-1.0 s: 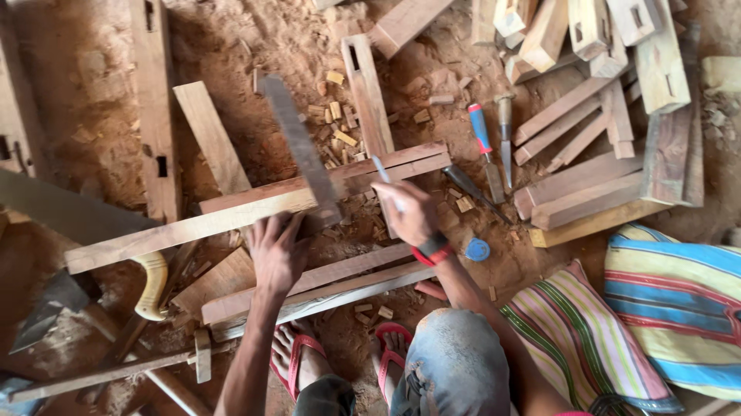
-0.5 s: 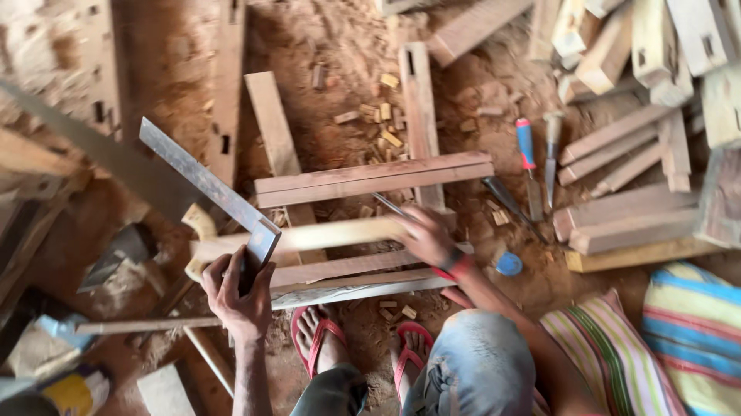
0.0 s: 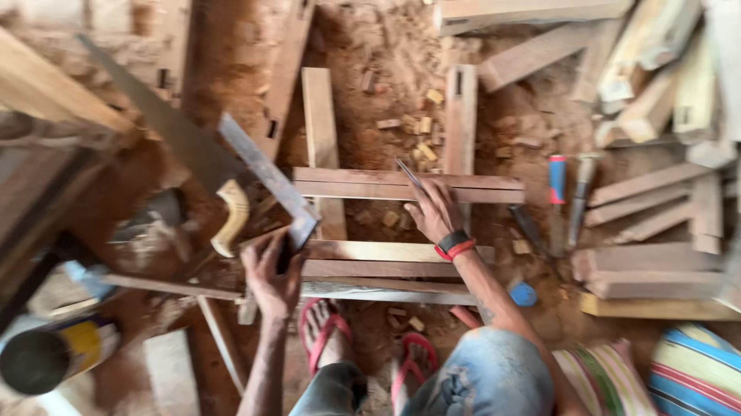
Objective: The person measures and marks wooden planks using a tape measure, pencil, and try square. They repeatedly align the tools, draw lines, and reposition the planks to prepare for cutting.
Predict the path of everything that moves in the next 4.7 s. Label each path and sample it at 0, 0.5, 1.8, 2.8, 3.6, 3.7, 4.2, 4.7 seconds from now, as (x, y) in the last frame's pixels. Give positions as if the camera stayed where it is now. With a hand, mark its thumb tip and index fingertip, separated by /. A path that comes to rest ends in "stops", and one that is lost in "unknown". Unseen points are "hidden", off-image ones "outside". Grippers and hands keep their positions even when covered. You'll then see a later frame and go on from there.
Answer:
metal try square: (273, 185) (266, 193) (300, 180) (431, 175) stops
marking pencil: (411, 176) (420, 178) (385, 189) (461, 218) (453, 218) (452, 218) (479, 224) (455, 245)
reddish-brown wooden plank: (405, 193) (406, 210) (373, 214) (349, 213) stops
left hand: (304, 253)/(281, 234) (298, 258)/(274, 239) (325, 265)/(308, 242) (403, 242)/(408, 221) stops
right hand: (413, 210)/(417, 187) (414, 212)/(422, 180) (389, 221)/(399, 200) (445, 207)/(451, 203) (441, 208)/(445, 205) (440, 208)/(445, 204) (481, 219)/(481, 210) (456, 247)/(452, 238)

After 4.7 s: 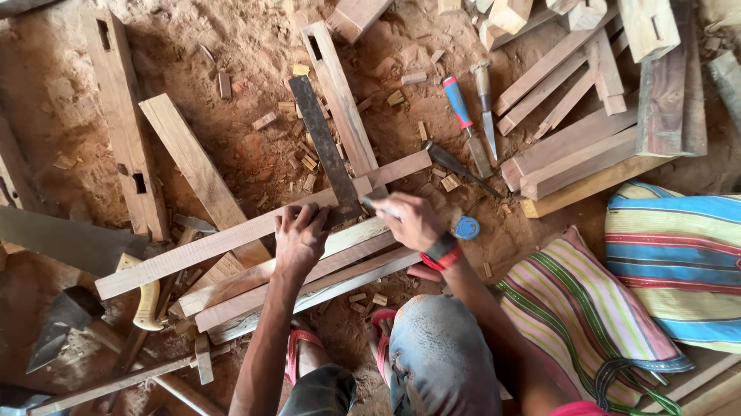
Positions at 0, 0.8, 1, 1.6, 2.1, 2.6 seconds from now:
metal try square: (326, 150) (311, 173) (335, 171) (350, 130) (294, 152) (257, 171)
marking pencil: (381, 208) hidden hidden (116, 267) (242, 208) (236, 210)
reddish-brown wooden plank: (266, 224) (257, 228) (261, 222) (283, 210) (344, 186) (349, 184)
left hand: (330, 229)/(327, 208) (343, 267)/(318, 236) (305, 244)/(307, 216) (128, 253)/(134, 274) (254, 213)/(248, 221) (253, 215)/(248, 221)
right hand: (383, 210)/(377, 203) (333, 257)/(331, 236) (334, 251)/(338, 234) (371, 195)/(364, 169) (333, 218)/(326, 193) (323, 224)/(301, 207)

